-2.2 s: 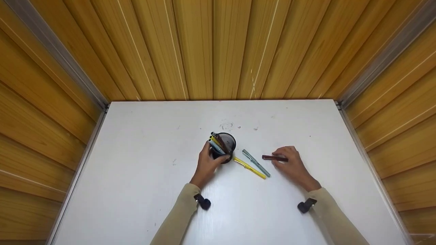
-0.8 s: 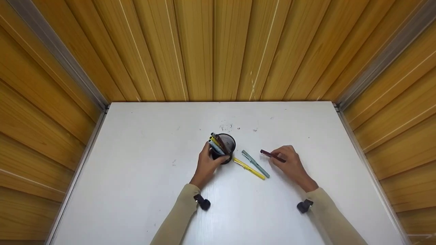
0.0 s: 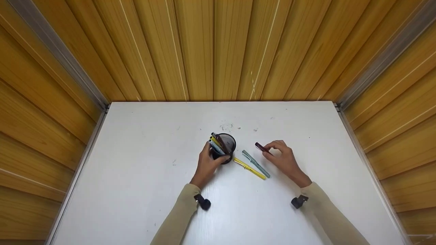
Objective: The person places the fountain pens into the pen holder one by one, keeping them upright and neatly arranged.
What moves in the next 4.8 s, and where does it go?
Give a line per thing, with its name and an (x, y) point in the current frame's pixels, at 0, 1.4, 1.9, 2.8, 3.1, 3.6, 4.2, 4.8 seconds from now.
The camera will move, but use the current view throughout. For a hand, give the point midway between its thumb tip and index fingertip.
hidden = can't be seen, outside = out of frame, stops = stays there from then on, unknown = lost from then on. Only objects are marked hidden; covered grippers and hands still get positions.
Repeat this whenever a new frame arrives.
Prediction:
dark red fountain pen: (266, 151) (255, 146) (249, 141) (241, 135) (239, 133) (234, 132) (229, 131) (225, 140)
right hand: (267, 154) (256, 147) (251, 141) (243, 136) (240, 134) (235, 132) (231, 132) (228, 141)

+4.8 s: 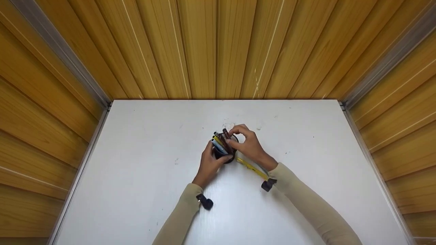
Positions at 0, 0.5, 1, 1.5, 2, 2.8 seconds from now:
right hand: (231, 140) (231, 144) (234, 143) (242, 144) (248, 148) (253, 154)

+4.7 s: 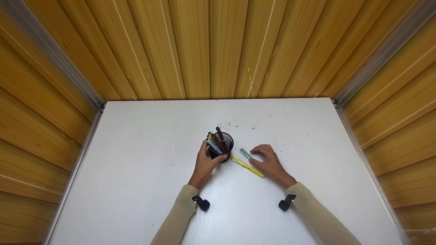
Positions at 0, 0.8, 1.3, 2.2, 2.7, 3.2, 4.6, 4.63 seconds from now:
gray-green fountain pen: (253, 161) (253, 161) (254, 161) (254, 156) (253, 150) (250, 144) (234, 133) (233, 133)
right hand: (253, 158) (253, 160) (252, 161) (254, 158) (253, 152) (251, 146) (235, 135) (235, 135)

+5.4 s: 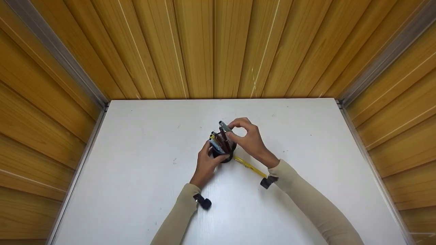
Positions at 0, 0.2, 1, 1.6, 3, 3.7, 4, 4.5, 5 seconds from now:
gray-green fountain pen: (229, 132) (227, 132) (223, 137) (225, 141) stops
right hand: (231, 133) (228, 132) (225, 137) (228, 141) (243, 148) (248, 158) (250, 160) (250, 163) (249, 167)

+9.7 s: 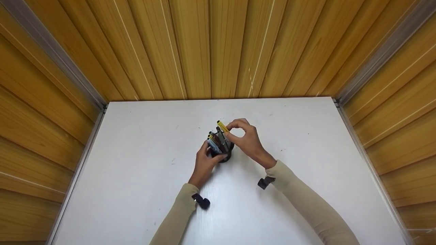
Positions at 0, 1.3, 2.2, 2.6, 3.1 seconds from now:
yellow fountain pen: (226, 132) (221, 143) (222, 144) (224, 142) (218, 147)
right hand: (229, 133) (223, 144) (225, 146) stops

